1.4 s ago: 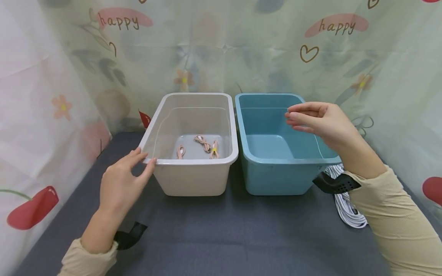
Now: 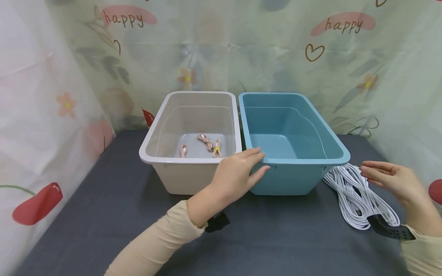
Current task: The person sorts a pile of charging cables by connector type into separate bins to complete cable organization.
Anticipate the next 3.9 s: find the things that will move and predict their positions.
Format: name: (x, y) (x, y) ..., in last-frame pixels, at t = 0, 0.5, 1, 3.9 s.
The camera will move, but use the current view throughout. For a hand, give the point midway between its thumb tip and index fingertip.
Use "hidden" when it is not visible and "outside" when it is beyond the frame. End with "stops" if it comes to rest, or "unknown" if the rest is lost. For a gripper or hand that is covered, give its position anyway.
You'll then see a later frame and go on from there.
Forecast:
right hand: (353, 166) (360, 178) unknown

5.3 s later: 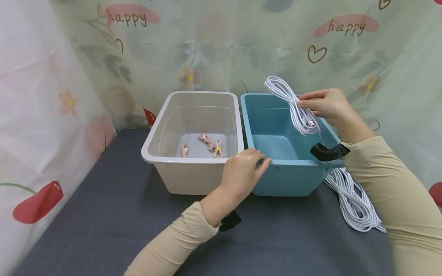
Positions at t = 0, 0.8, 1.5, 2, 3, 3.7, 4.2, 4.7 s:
white coiled cable: (294, 103) (275, 113) (271, 118) (258, 143) (260, 146) stops
right hand: (293, 102) (276, 110) (271, 115) (268, 116) (293, 109) (347, 127) (362, 155) unknown

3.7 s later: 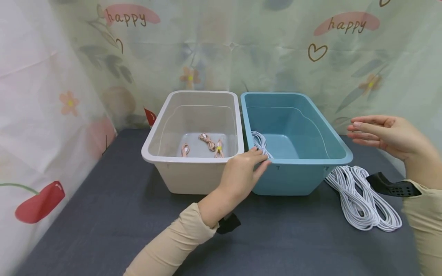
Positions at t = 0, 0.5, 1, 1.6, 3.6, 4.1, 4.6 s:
thick white coiled cable: (352, 196) (352, 196) (352, 196) (350, 196) hidden (361, 156) (364, 141)
right hand: (348, 125) (363, 154) unknown

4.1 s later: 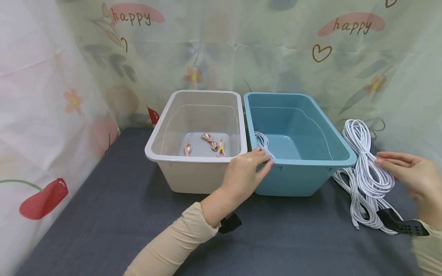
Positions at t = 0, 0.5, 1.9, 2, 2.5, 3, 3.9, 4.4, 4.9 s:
thick white coiled cable: (366, 157) (371, 142) (323, 106) (318, 105) (304, 104) (296, 107) (283, 113) (284, 119) (283, 119)
right hand: (370, 158) (376, 142) (328, 108) (324, 107) (309, 105) (298, 105) (286, 111) (287, 115) (286, 116)

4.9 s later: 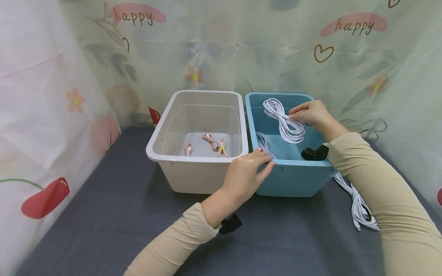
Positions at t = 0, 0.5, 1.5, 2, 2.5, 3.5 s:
thick white coiled cable: (285, 120) (284, 148) stops
right hand: (287, 117) (286, 117) (312, 115) (344, 127) (361, 155) (358, 189)

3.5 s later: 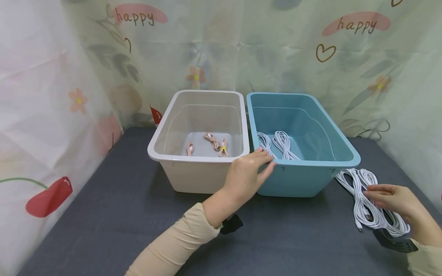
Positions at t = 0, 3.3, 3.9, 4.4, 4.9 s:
white coiled cable with protruding plug: (362, 198) hidden (369, 119) (348, 109) (324, 105)

